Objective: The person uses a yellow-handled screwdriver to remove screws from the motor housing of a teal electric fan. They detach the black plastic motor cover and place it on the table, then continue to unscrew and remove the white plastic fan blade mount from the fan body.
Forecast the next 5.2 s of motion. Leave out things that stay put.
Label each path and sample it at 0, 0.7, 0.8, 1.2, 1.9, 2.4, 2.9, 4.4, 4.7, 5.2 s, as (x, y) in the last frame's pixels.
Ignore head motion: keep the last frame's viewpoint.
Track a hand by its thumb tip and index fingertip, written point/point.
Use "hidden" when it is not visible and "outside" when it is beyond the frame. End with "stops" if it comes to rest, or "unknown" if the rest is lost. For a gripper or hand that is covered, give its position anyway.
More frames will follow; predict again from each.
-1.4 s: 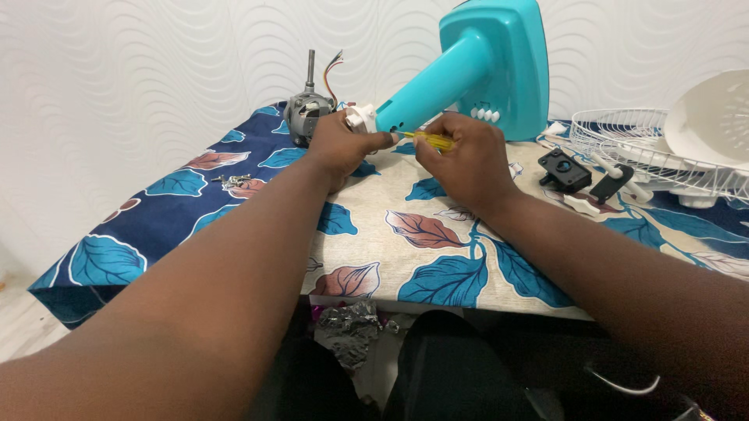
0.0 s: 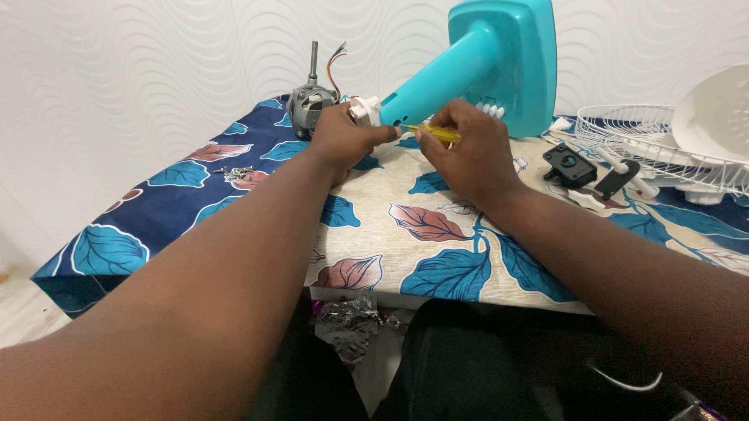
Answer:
yellow-handled screwdriver: (437, 132) (431, 135) (435, 134) (433, 134) (440, 132) (441, 130) (443, 128) (454, 131) (442, 130) (443, 127)
right hand: (418, 134)/(438, 129) (417, 143)/(429, 128) (417, 134)/(435, 128) (421, 141)/(433, 128) (421, 134)/(429, 126) (425, 132)/(436, 122) (428, 128)/(441, 120) (427, 119)/(441, 133) (422, 128)/(441, 129) (422, 129)/(440, 119)

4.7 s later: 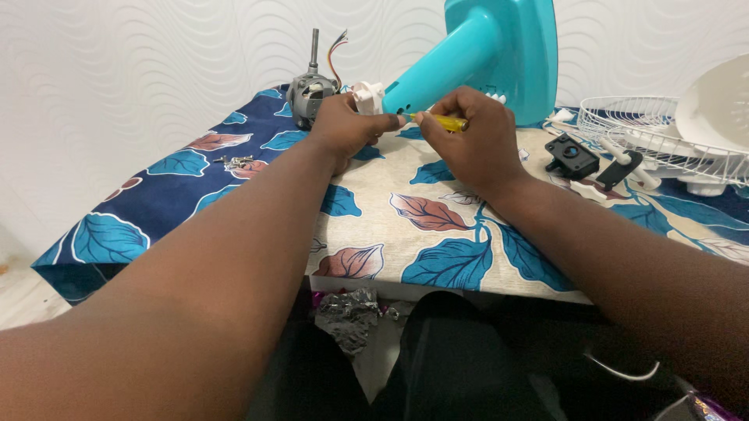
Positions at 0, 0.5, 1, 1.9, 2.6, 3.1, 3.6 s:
left hand: (401, 125)/(387, 112) (401, 125)/(391, 113) (399, 101)/(392, 108) (397, 96)/(389, 108) stops
right hand: (419, 119)/(439, 119) (420, 119)/(438, 109) (424, 118)/(439, 105) (431, 104)/(444, 115) (430, 119)/(438, 112) (424, 119)/(431, 114) (424, 124)/(433, 112)

